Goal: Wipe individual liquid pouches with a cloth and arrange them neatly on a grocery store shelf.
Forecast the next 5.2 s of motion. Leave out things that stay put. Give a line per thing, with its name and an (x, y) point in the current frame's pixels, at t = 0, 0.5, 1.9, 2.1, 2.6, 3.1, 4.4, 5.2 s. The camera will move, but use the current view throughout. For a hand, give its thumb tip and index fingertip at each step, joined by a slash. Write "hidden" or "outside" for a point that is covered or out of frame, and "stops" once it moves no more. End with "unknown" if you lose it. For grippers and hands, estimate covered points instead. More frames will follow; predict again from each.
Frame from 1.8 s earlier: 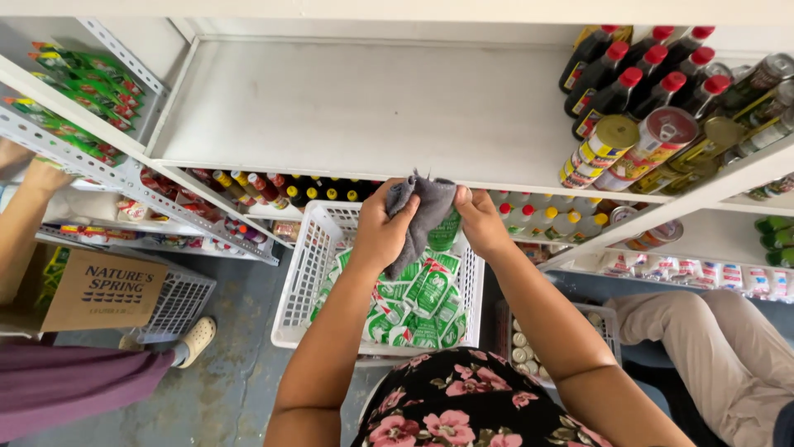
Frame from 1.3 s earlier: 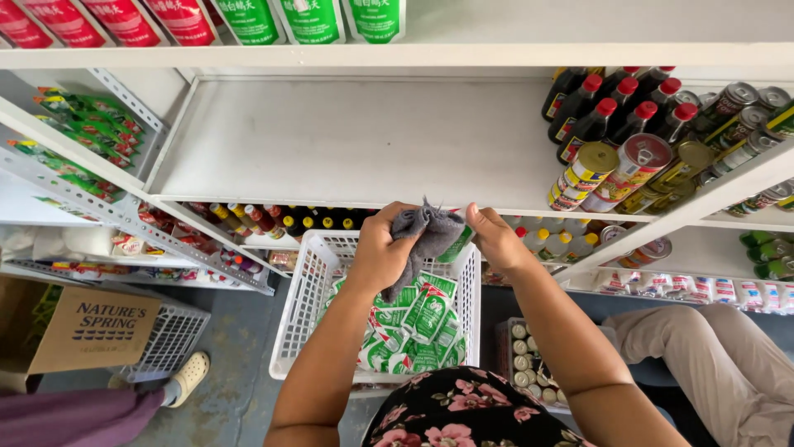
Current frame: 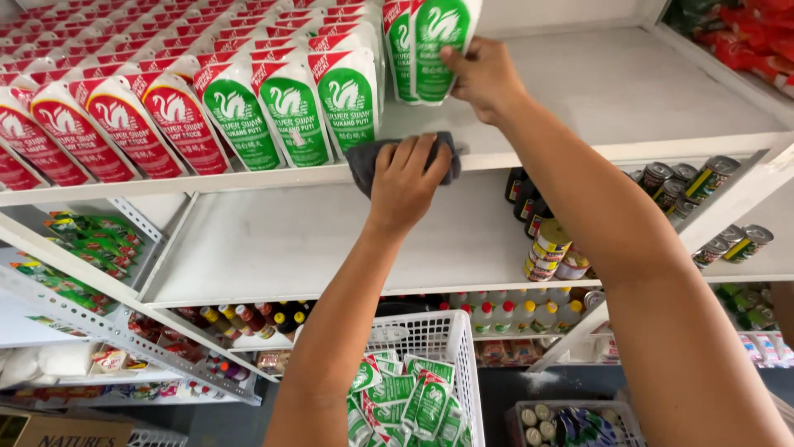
gray cloth: (399, 159) (405, 161) (405, 164) (404, 164) (404, 161) (396, 248) (376, 409) (384, 328)
green and white vinegar pouch: (440, 43) (405, 48) (403, 54) (402, 54) (402, 49) (390, 129) stops
left hand: (435, 161)/(444, 145) (431, 157)/(439, 148) (432, 158)/(438, 149) (432, 158)/(438, 149) (429, 155)/(437, 145) (408, 261)/(418, 244) (375, 394)/(367, 389) (387, 348)/(387, 320)
right hand: (444, 47)/(439, 53) (416, 79)/(419, 80) (419, 97)/(431, 71) (419, 98)/(435, 71) (417, 94)/(424, 68) unknown

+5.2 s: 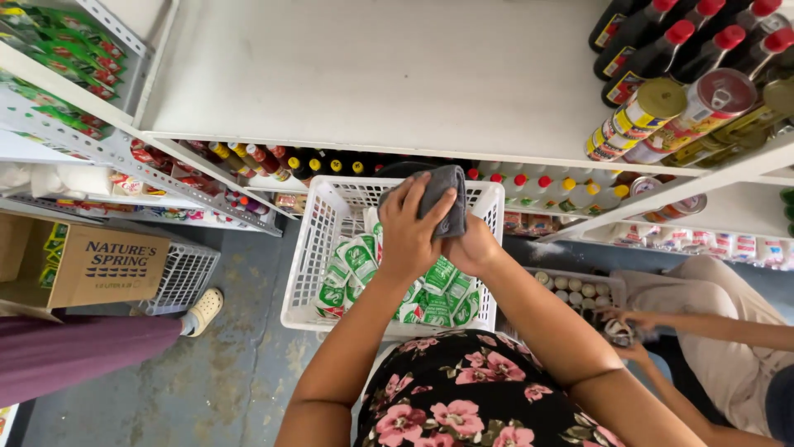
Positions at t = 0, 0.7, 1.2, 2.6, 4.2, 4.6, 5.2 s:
gray cloth: (437, 199) (422, 200) (448, 245) outside (467, 93) (383, 223) (393, 263)
green and white vinegar pouch: hidden (458, 227) (510, 203) outside hidden hidden hidden
left hand: (435, 221)/(444, 190) (417, 216)/(418, 191) (440, 258)/(451, 230) outside (465, 118)/(491, 100) (377, 227)/(379, 209) (394, 253)/(390, 251)
right hand: (456, 203)/(431, 200) (494, 170)/(457, 175) (558, 157)/(514, 164) outside unknown

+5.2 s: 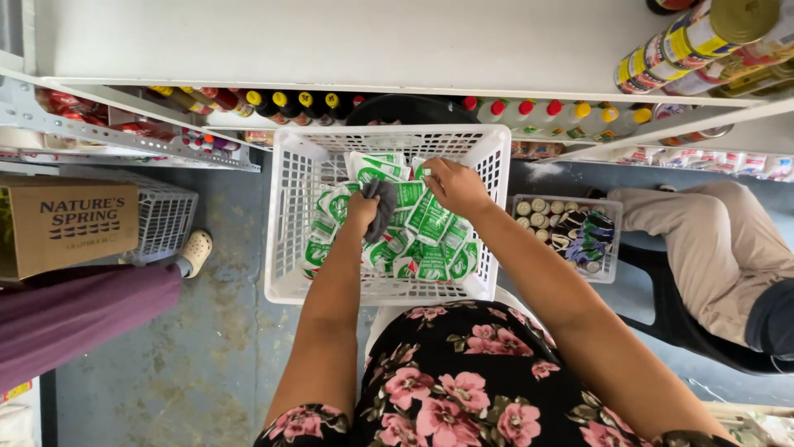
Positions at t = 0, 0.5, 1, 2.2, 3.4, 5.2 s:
gray cloth: (381, 205) (415, 206) (423, 177) (484, 186) (451, 142) (509, 50)
green and white vinegar pouch: hidden (421, 179) hidden (499, 146) (515, 73) hidden
left hand: (381, 194)/(376, 191) (400, 210)/(410, 189) (427, 203)/(440, 165) (472, 212)/(497, 176) (439, 102)/(464, 93) (489, 71)/outside
right hand: (426, 179)/(426, 167) (442, 159)/(406, 176) (448, 167)/(414, 163) (506, 107)/(463, 110) (490, 134)/(481, 94) unknown

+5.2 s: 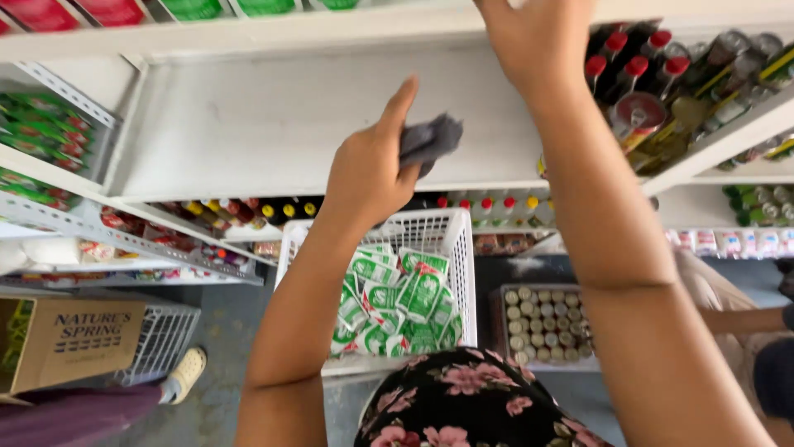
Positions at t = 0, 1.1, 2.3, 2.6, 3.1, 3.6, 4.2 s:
gray cloth: (426, 142) (412, 320) (396, 278) (337, 251) (416, 272) (375, 233) (367, 163)
green and white vinegar pouch: hidden hidden (401, 234) (422, 251) (440, 231) (410, 219) (431, 132)
left hand: (418, 155)/(403, 77) (421, 317)/(410, 311) (394, 298)/(403, 273) (340, 257)/(335, 234) (408, 292)/(420, 262) (379, 221)/(381, 214) (363, 128)/(379, 131)

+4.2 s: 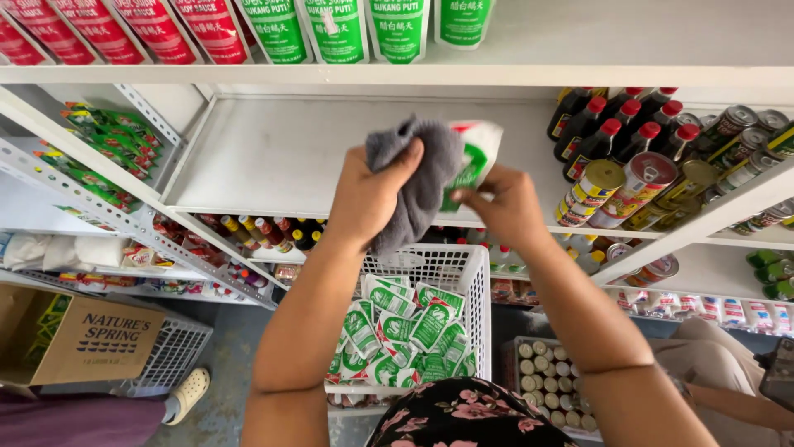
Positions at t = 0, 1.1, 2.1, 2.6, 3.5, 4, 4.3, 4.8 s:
gray cloth: (416, 178) (393, 183) (362, 246) (364, 332) (392, 343) (398, 346) (362, 268) (415, 302)
green and white vinegar pouch: (470, 163) outside hidden hidden hidden hidden hidden hidden
green and white vinegar pouch: hidden hidden hidden hidden hidden (409, 292) (413, 279) (435, 244)
left hand: (417, 147)/(428, 153) (392, 156)/(398, 155) (370, 247)/(365, 233) (372, 325)/(364, 322) (385, 343)/(383, 339) (401, 336)/(400, 318) (373, 278)/(361, 258) (404, 313)/(409, 282)
right hand: (451, 199)/(452, 188) (472, 45)/(485, 21) (418, 245)/(430, 228) (423, 307)/(423, 300) (419, 308)/(421, 303) (426, 264)/(401, 273) (427, 255)/(412, 257) (452, 218)/(431, 221)

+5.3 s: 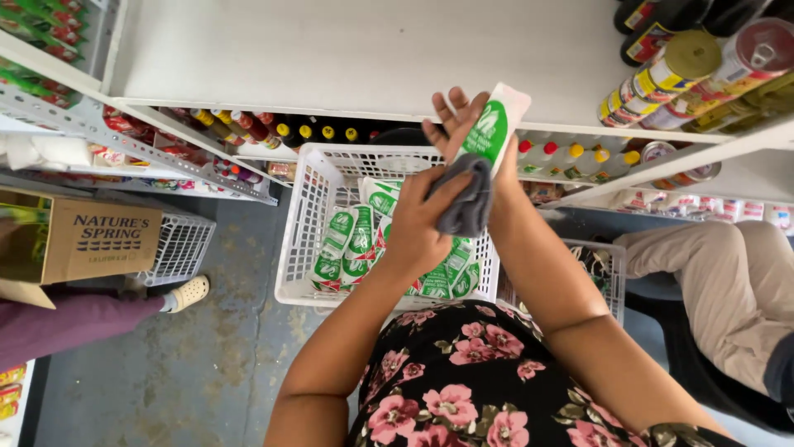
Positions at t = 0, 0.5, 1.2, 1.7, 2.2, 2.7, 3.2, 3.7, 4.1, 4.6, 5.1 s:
gray cloth: (466, 195) (448, 128) outside outside outside outside outside outside outside (452, 130) (353, 245)
green and white vinegar pouch: (489, 137) (493, 126) outside outside outside outside outside outside outside hidden hidden
left hand: (457, 215)/(471, 178) (451, 128)/(450, 101) outside outside outside outside outside outside outside (433, 153)/(442, 115) (353, 239)/(347, 234)
right hand: (486, 105)/(476, 119) (518, 82)/(486, 92) outside outside outside outside outside outside unknown

